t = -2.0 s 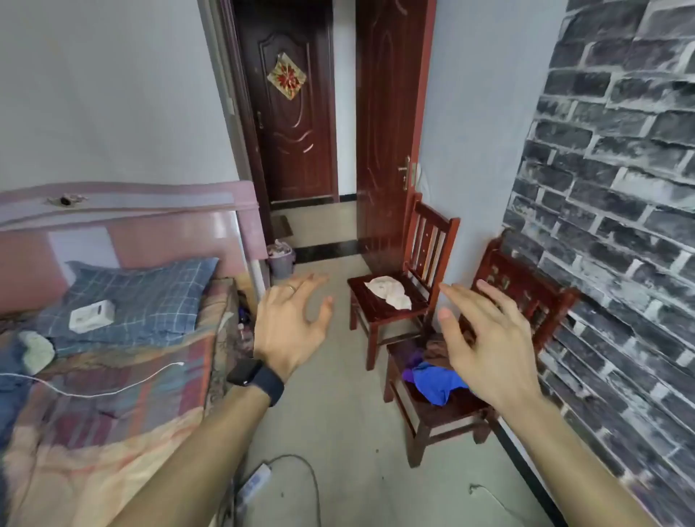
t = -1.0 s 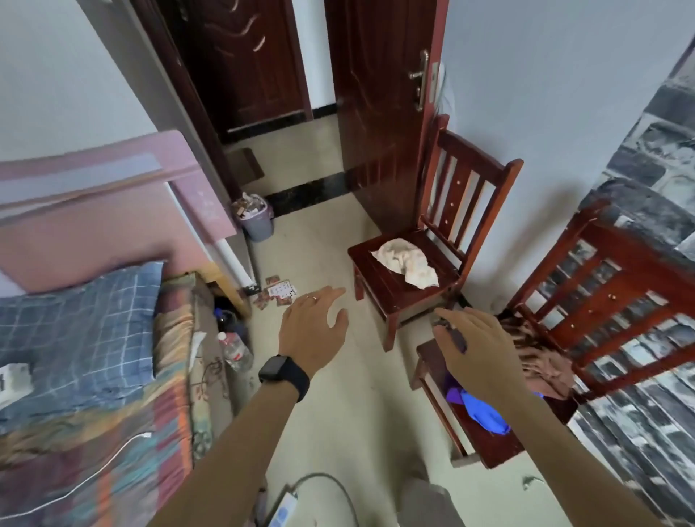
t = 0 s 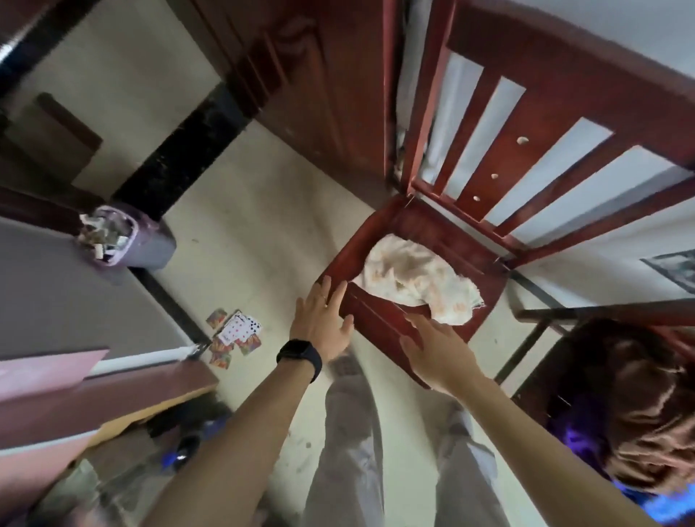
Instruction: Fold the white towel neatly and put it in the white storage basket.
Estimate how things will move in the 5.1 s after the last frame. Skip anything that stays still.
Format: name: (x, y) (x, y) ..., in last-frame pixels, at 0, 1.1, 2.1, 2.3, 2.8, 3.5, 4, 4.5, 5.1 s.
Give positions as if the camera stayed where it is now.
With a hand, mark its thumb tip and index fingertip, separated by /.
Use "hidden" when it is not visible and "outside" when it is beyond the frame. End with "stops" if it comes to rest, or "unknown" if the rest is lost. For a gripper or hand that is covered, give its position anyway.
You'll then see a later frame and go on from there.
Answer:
white towel: (418, 279) (425, 274) (503, 318) (516, 373) (546, 50) hidden outside (662, 298) (566, 251)
left hand: (350, 313)/(342, 279) (422, 234)/(417, 227) unknown
right hand: (404, 335)/(407, 312) (455, 256)/(455, 246) outside unknown

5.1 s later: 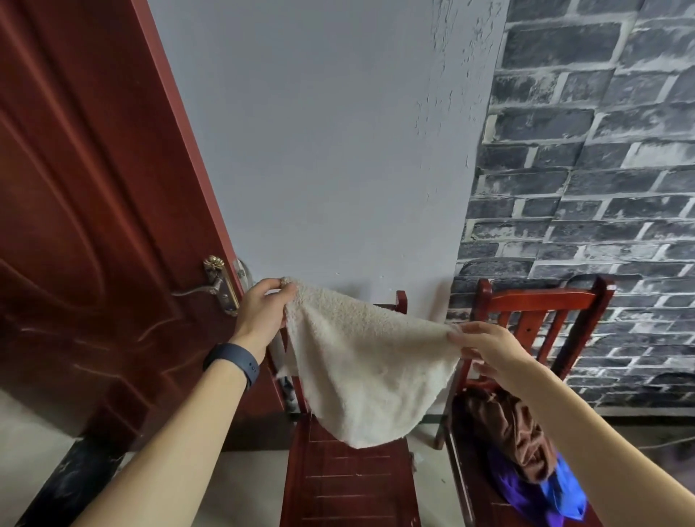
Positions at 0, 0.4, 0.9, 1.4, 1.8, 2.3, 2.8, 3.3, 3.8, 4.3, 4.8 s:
white towel: (367, 364) (349, 379) (321, 409) (343, 416) (343, 406) (337, 441) outside (350, 466) stops
left hand: (294, 282)/(295, 285) (281, 305)/(277, 301) (266, 325)/(262, 322) (269, 398)/(282, 368) (277, 368)/(281, 362) (255, 415)/(267, 410) (267, 497)/(273, 500) (294, 422)/(295, 427) (312, 453)/(302, 449) (307, 517)/(299, 522) (301, 513)/(301, 518)
right hand: (446, 335)/(449, 334) (446, 343)/(440, 354) (411, 420)/(410, 423) (422, 368)/(426, 351) (436, 362)/(427, 357) (430, 426)/(423, 417) (435, 493)/(434, 496) (405, 422)/(405, 428) (396, 469)/(407, 460) outside outside

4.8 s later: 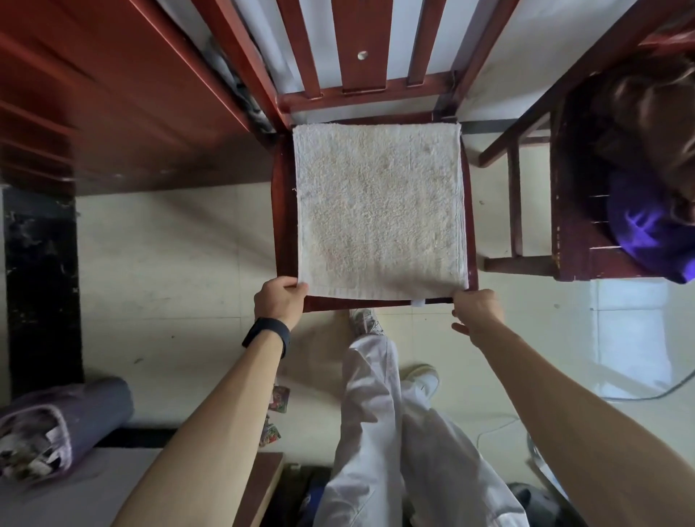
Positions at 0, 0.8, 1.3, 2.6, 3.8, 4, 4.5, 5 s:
white towel: (380, 212) (382, 211) (382, 210) (456, 240) (436, 204) (407, 171) (370, 163) (373, 250)
left hand: (305, 282)/(306, 286) (305, 277)/(307, 284) (319, 278)/(315, 277) (305, 226)/(303, 204) (159, 135)/(150, 124) (163, 105)/(188, 105) (244, 221)/(241, 220) (286, 299)/(288, 297)
right hand: (457, 296)/(456, 301) (464, 285)/(463, 287) (462, 282)/(471, 286) (632, 243)/(636, 241) outside (666, 76)/(631, 64) (520, 222)/(517, 223) (473, 304)/(474, 301)

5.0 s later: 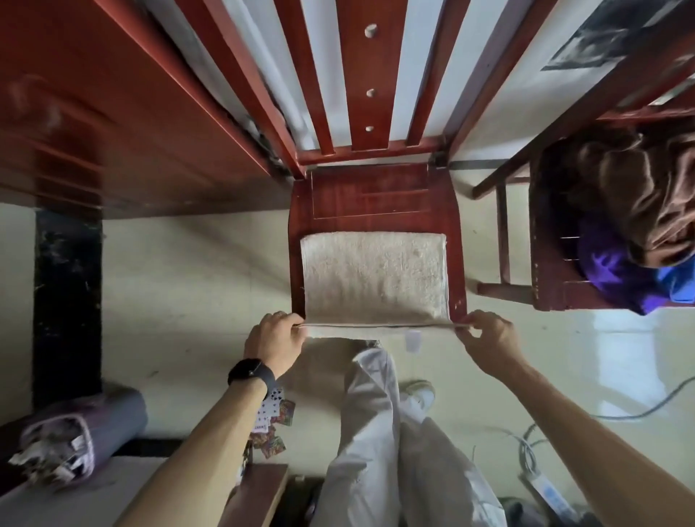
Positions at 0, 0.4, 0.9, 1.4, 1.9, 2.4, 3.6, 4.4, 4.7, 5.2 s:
white towel: (376, 285) (376, 266) (375, 266) (371, 266) (390, 254) (388, 253) (386, 269) (389, 262) stops
left hand: (302, 325)/(303, 324) (306, 238)/(302, 238) (310, 234)/(309, 233) (346, 268)/(333, 238) (369, 224)/(408, 195) (360, 312)/(352, 314) (355, 247)/(347, 266) (365, 244)/(357, 235) (379, 268)/(377, 240) (366, 263)/(353, 233)
right hand: (460, 332)/(462, 329) (450, 239)/(451, 242) (441, 232)/(442, 238) (398, 262)/(409, 231) (404, 314)/(424, 290) (421, 318)/(427, 317) (425, 246)/(425, 252) (419, 237)/(429, 241) (392, 267)/(398, 241) (403, 258)/(425, 236)

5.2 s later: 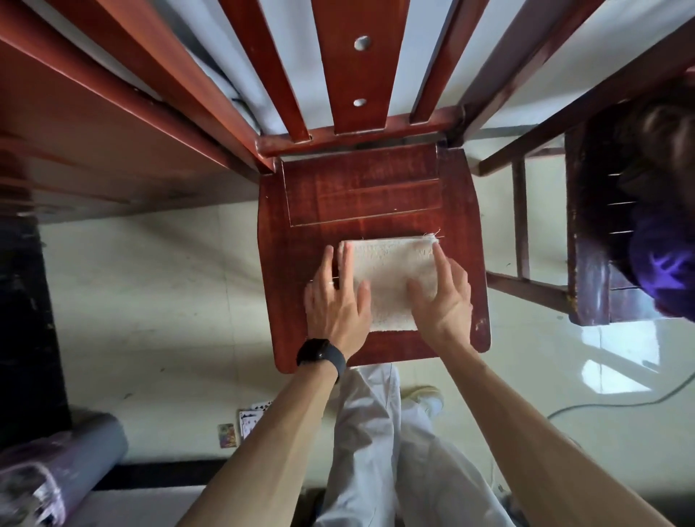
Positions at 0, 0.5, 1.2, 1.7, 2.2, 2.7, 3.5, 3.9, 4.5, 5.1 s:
white towel: (389, 283) (403, 286) hidden hidden hidden hidden hidden hidden outside outside
left hand: (364, 285)/(344, 247) (367, 280)/(357, 274) unknown
right hand: (412, 278)/(438, 245) (429, 285)/(435, 281) unknown

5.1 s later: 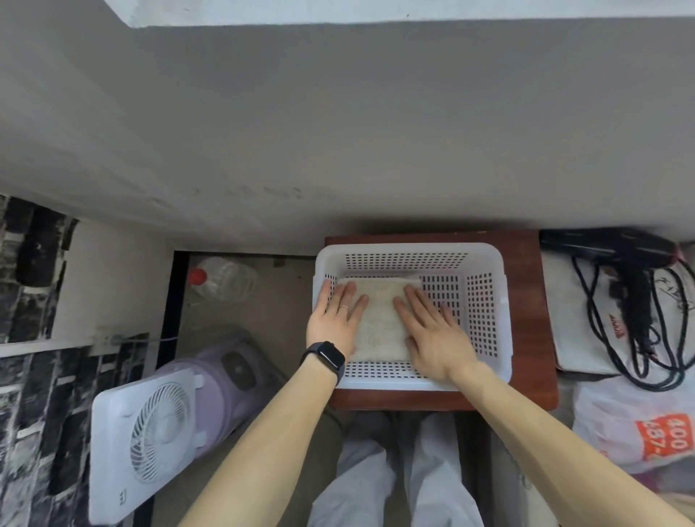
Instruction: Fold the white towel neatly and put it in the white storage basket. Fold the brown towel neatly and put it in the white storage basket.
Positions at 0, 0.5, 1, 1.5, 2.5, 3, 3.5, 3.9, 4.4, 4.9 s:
white towel: (380, 318) (390, 335) (388, 526) hidden hidden hidden hidden hidden hidden hidden
left hand: (356, 335)/(364, 288) (348, 348)/(354, 309) outside unknown
right hand: (407, 337)/(400, 294) (430, 344)/(410, 312) outside unknown

